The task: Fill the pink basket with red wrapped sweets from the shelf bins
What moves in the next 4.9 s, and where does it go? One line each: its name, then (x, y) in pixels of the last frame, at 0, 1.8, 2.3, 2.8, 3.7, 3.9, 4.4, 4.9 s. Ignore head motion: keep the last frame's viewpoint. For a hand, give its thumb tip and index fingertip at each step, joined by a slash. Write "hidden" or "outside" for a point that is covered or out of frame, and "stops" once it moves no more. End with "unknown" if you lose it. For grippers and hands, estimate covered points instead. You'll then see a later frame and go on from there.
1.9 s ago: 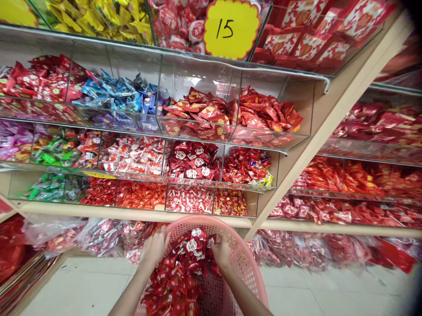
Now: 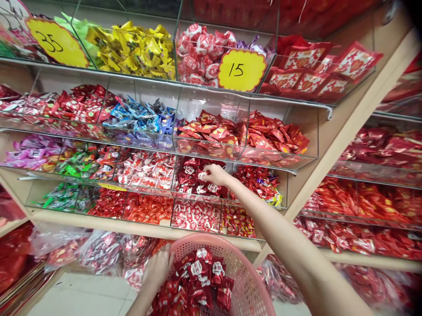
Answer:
pink plastic basket: (208, 284) (206, 303) (207, 303) (207, 303) (206, 288) (208, 288) (208, 280) (207, 271)
dark red sweet with white label: (203, 176) (221, 267) hidden hidden hidden hidden hidden hidden
right hand: (202, 180)/(202, 175) (217, 264)/(220, 269) unknown

